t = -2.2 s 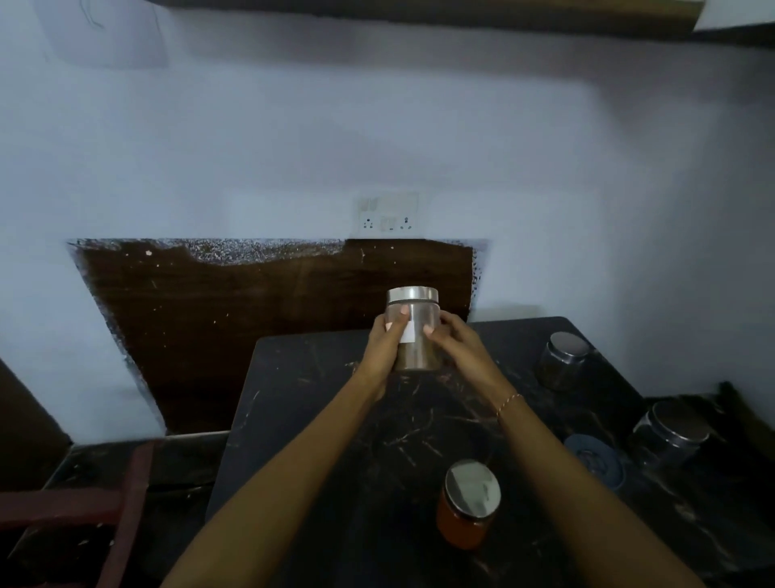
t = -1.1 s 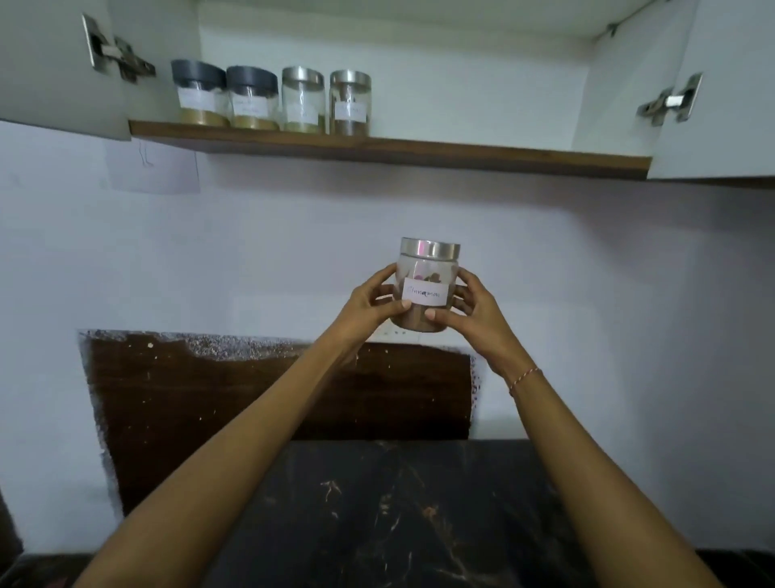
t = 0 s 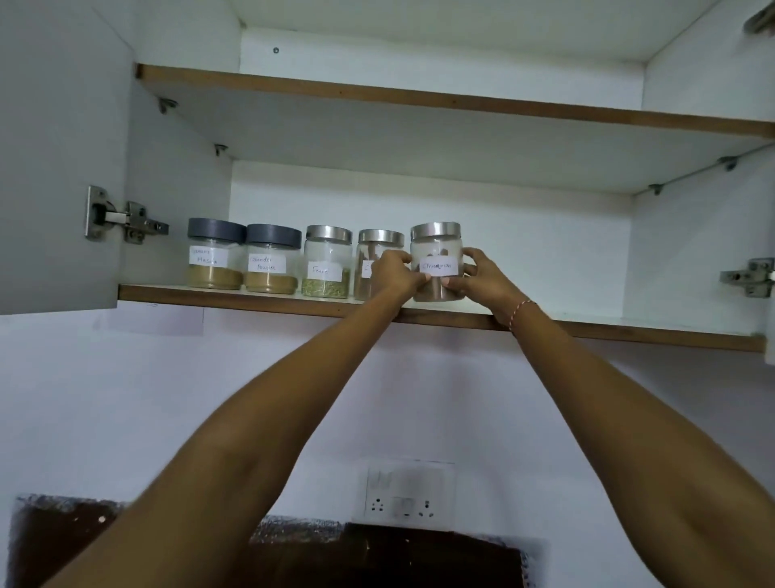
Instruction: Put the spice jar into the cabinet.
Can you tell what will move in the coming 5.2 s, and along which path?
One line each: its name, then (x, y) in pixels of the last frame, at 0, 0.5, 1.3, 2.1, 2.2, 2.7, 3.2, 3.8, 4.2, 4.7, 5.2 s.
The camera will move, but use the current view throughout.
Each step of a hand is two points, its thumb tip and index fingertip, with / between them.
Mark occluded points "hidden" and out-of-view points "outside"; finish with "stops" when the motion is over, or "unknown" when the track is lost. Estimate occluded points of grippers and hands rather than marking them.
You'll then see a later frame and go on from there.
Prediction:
red chilli powder jar: hidden hidden hidden hidden hidden outside outside outside outside outside (627, 428)
left hand: (432, 278)/(411, 259) (409, 281)/(407, 275) (479, 494)/(468, 443) outside outside outside outside outside outside outside (602, 425)/(561, 392)
right hand: (443, 284)/(455, 253) (433, 291)/(439, 269) (492, 464)/(509, 427) outside outside outside outside outside outside outside (619, 449)/(614, 397)

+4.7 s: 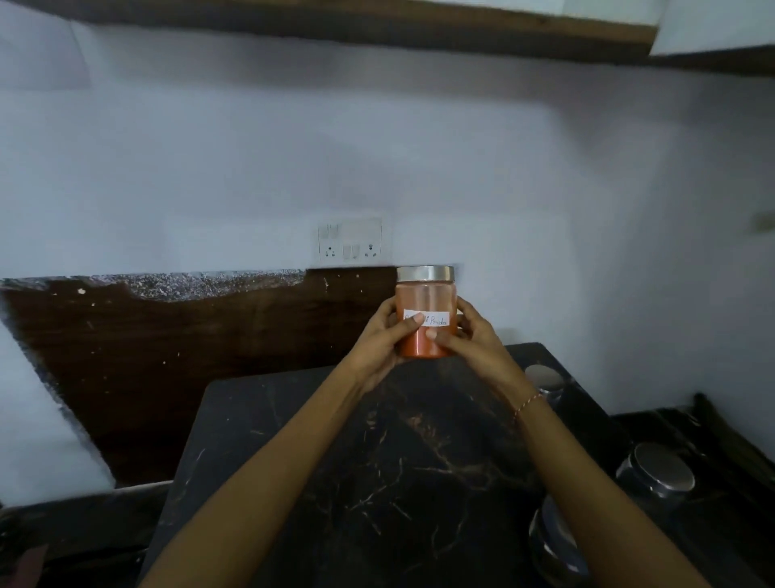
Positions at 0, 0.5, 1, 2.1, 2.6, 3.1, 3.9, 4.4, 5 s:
red chilli powder jar: (425, 312) (497, 74) outside outside outside stops
grey-lidded black pepper jar: (559, 542) (559, 542) (559, 542) (559, 542) (559, 542) (559, 542) (577, 514) (556, 412) (508, 337)
left hand: (422, 319)/(414, 296) (494, 78)/(468, 67) outside outside (456, 186)/(454, 155) (545, 461)/(540, 427) (553, 482)/(558, 480) (546, 431)/(537, 385) (482, 354)/(476, 330)
right hand: (426, 328)/(442, 292) (503, 95)/(510, 65) outside outside (474, 171)/(491, 145) (546, 426)/(564, 401) (541, 521)/(582, 473) (541, 400)/(543, 365) (516, 340)/(503, 335)

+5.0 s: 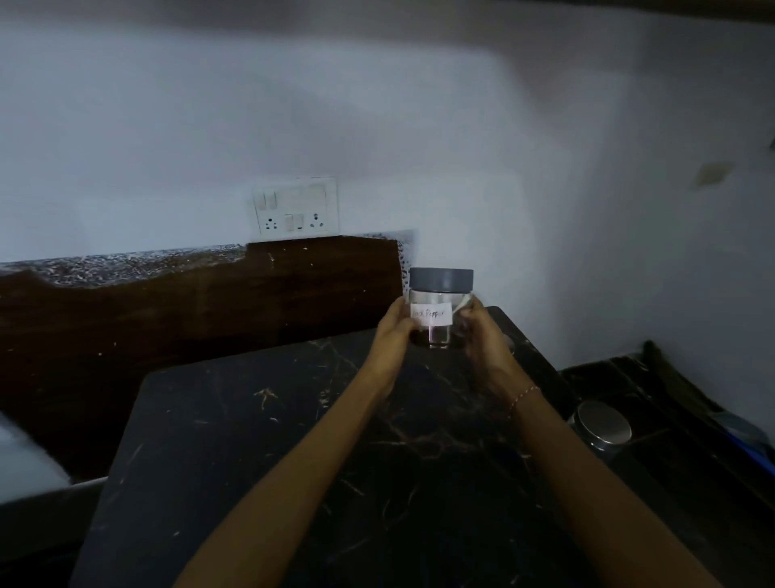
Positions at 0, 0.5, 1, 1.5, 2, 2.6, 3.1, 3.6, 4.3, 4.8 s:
grey-lidded black pepper jar: (440, 308) (456, 226) (476, 33) outside outside outside hidden hidden hidden hidden
steel-lidded cloves jar: (495, 357) (495, 357) (495, 357) (495, 357) (495, 357) (495, 357) (495, 357) (497, 353) (494, 319) (474, 283)
left hand: (420, 325)/(416, 299) (450, 249)/(439, 224) (465, 57)/(443, 17) outside outside outside (473, 199)/(471, 161) (495, 370)/(479, 334) (488, 324)/(481, 307) (490, 282)/(455, 261)
right hand: (457, 307)/(445, 303) (472, 229)/(473, 209) (483, 50)/(497, 8) outside outside outside (500, 185)/(517, 160) (488, 359)/(515, 333) (492, 305)/(490, 296) (500, 271)/(490, 265)

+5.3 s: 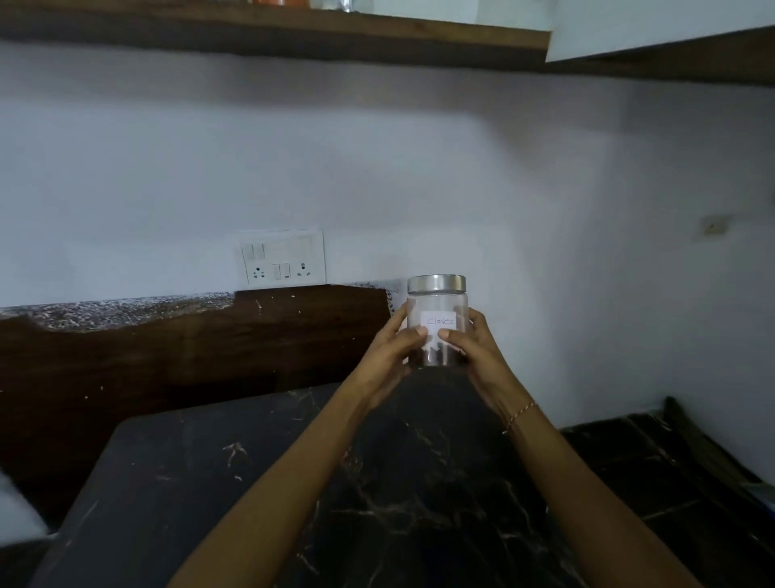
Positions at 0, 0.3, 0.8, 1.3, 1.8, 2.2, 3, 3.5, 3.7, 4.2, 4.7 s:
steel-lidded cloves jar: (437, 320) (420, 286) (431, 81) outside outside outside outside stops
steel-lidded black pepper jar: (581, 515) (581, 515) (581, 515) (581, 515) (581, 515) (581, 515) (581, 515) (581, 515) (582, 513) (528, 462) (479, 379)
left hand: (427, 332)/(423, 302) (407, 299)/(410, 279) (410, 98)/(398, 85) outside (393, 5)/outside outside/(390, 13) (462, 291)/(453, 253) (563, 476)/(552, 434) (570, 497)/(564, 470) (531, 432)/(538, 440) (494, 360)/(478, 345)
right hand: (436, 329)/(450, 306) (420, 307)/(438, 269) (431, 115)/(461, 64) outside (417, 10)/outside (417, 18)/outside (465, 273)/(491, 241) (590, 507)/(639, 478) (559, 517)/(620, 485) (533, 452)/(546, 417) (492, 373)/(497, 352)

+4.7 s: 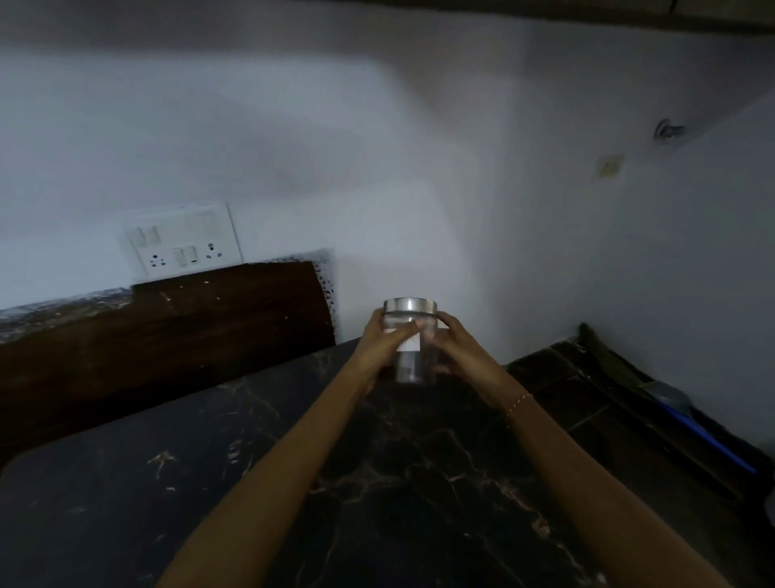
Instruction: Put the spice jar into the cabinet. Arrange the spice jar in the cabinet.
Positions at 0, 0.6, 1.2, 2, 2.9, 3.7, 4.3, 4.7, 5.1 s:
steel-lidded black pepper jar: (409, 341) (357, 245) outside outside outside stops
left hand: (421, 320)/(406, 306) (341, 265)/(334, 233) (342, 16)/outside outside outside outside outside outside outside
right hand: (421, 334)/(425, 311) (354, 275)/(381, 217) (359, 41)/outside outside outside outside outside outside outside

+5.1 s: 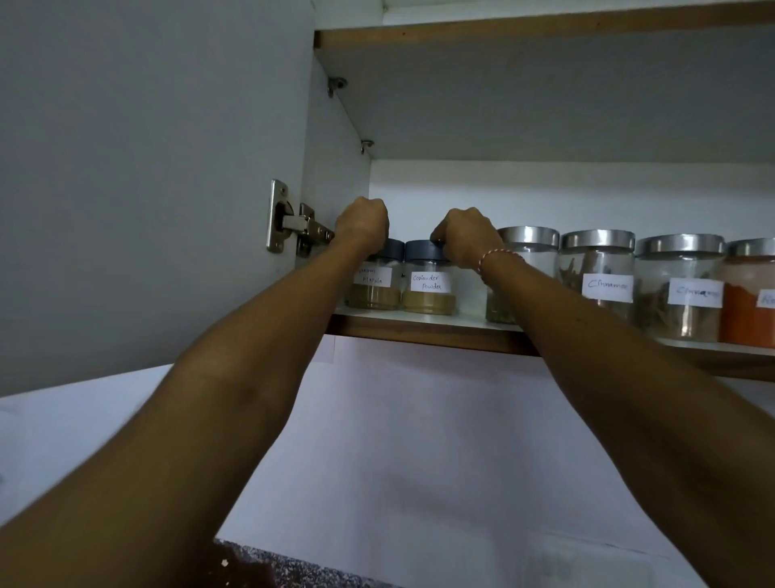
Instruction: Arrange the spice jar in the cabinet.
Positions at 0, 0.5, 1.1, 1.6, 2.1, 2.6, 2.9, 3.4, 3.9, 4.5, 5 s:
steel-lidded cinnamon jar: (679, 289) (679, 289) (679, 289) (679, 289) (679, 289) (679, 289) (679, 289) (679, 289) (681, 290) (606, 289) (600, 289)
red chilli powder jar: (751, 295) (751, 295) (751, 295) (751, 295) (751, 295) (751, 295) (751, 295) (751, 295) (764, 293) (686, 294) (656, 291)
steel-lidded fennel jar: (524, 269) (524, 269) (524, 269) (527, 279) (500, 278) (486, 282) (485, 281) (505, 276) stops
steel-lidded cinnamon jar: (597, 278) (597, 278) (597, 278) (601, 279) (565, 281) (541, 284) (539, 284) (546, 285) stops
left hand: (375, 234)/(377, 223) (377, 239)/(381, 228) (415, 237)/(421, 208) (553, 224)/(550, 215) (511, 240)/(515, 230) (489, 248)/(500, 239) (488, 247)/(497, 234) (577, 239)/(578, 214) (717, 237)/(705, 223) (612, 254)/(614, 238) (595, 248)/(605, 239)
right hand: (448, 243)/(441, 241) (437, 255)/(431, 245) (450, 248)/(427, 217) (617, 234)/(611, 221) (584, 249)/(572, 232) (566, 254)/(555, 255) (567, 251)/(550, 254) (656, 220)/(640, 195) outside (710, 249)/(702, 243) (689, 260)/(670, 258)

